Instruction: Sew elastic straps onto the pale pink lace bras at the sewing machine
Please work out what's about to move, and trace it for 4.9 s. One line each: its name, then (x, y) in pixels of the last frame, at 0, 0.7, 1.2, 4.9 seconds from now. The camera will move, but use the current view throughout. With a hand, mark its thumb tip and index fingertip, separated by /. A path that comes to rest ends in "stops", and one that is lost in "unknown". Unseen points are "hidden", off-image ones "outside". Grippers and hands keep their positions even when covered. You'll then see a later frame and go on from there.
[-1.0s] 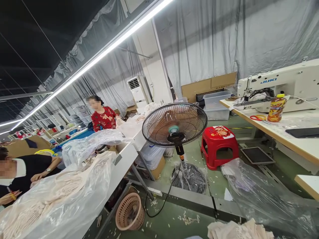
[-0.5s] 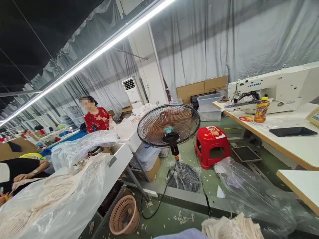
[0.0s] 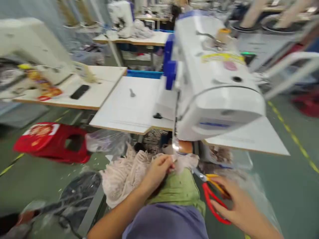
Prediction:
red and yellow handled scissors: (212, 190) (204, 186) (191, 182) (233, 121)
pale pink lace bra: (183, 161) (187, 162) (186, 158) (178, 155)
left hand: (180, 156)/(178, 165) (180, 160)/(176, 167) (181, 158)/(176, 166) (180, 161)/(176, 142)
right hand: (211, 193)/(207, 181) (208, 187)/(200, 177) (195, 185)/(189, 172) (199, 129)/(194, 129)

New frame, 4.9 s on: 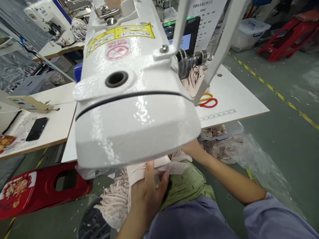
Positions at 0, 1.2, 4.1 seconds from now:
pale pink lace bra: (156, 169) (164, 162) (184, 154)
left hand: (163, 173)/(150, 153) (167, 172)/(156, 153) (129, 163)/(128, 164)
right hand: (169, 130)/(166, 130) (175, 157)/(176, 153) (210, 148)/(216, 146)

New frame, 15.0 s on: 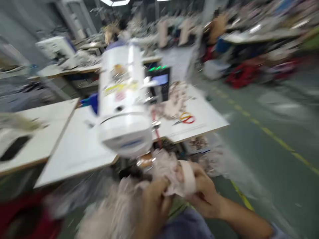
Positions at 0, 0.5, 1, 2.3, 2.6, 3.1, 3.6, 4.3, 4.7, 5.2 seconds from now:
pale pink lace bra: (168, 173) (167, 174) (165, 174) (159, 181) (156, 185) (163, 172) (162, 176) (156, 177) stops
pale pink elastic strap: hidden (202, 164) (176, 169) (160, 183) (153, 182) (152, 191) (153, 185) (152, 180) stops
right hand: (181, 194)/(174, 190) (217, 134)/(214, 135) (174, 169)/(174, 163) (158, 183)/(162, 185) (159, 192)/(159, 196) (153, 203)/(156, 207) (154, 189)/(155, 197) (154, 174)/(157, 181) (154, 178)/(154, 185) (153, 180)/(152, 185)

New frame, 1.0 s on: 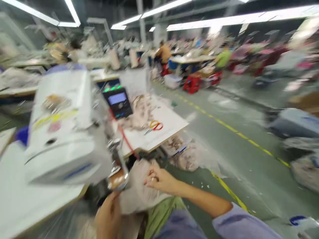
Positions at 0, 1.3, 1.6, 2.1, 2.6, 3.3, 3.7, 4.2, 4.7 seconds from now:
pale pink lace bra: (140, 188) (134, 197) (132, 203) (138, 186) (136, 191) (129, 194) (129, 194) (129, 193) (122, 196)
pale pink elastic strap: (150, 178) (135, 199) (127, 201) (128, 212) (128, 205) (125, 199) (125, 198) (125, 199) (113, 182)
left hand: (135, 183)/(134, 180) (128, 207)/(134, 214) (121, 217)/(126, 217) (121, 219)/(125, 223) (125, 202)/(127, 203) (120, 206)/(125, 203) (119, 203)/(123, 204) (119, 199)/(125, 206) (108, 196)/(116, 186)
right hand: (147, 179)/(148, 173) (132, 200)/(138, 200) (134, 210)/(135, 214) (129, 225)/(134, 228) (128, 209)/(130, 217) (126, 192)/(131, 199) (127, 197)/(128, 204) (125, 199)/(127, 205) (118, 177)/(125, 173)

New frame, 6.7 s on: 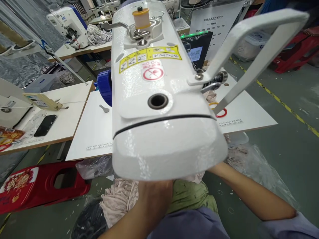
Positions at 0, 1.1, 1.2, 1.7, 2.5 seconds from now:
pale pink lace bra: (188, 179) (173, 170) (172, 175) (149, 201) (173, 184)
pale pink elastic strap: hidden hidden (154, 176) (146, 166) (156, 171)
left hand: (165, 169)/(169, 164) (158, 170)/(156, 167) (167, 183)/(167, 177) (139, 188)/(137, 199) (156, 182)/(161, 186)
right hand: (172, 150)/(162, 147) (179, 155)/(177, 149) (181, 168)/(184, 176) (147, 179)/(146, 177) (160, 179)/(156, 172)

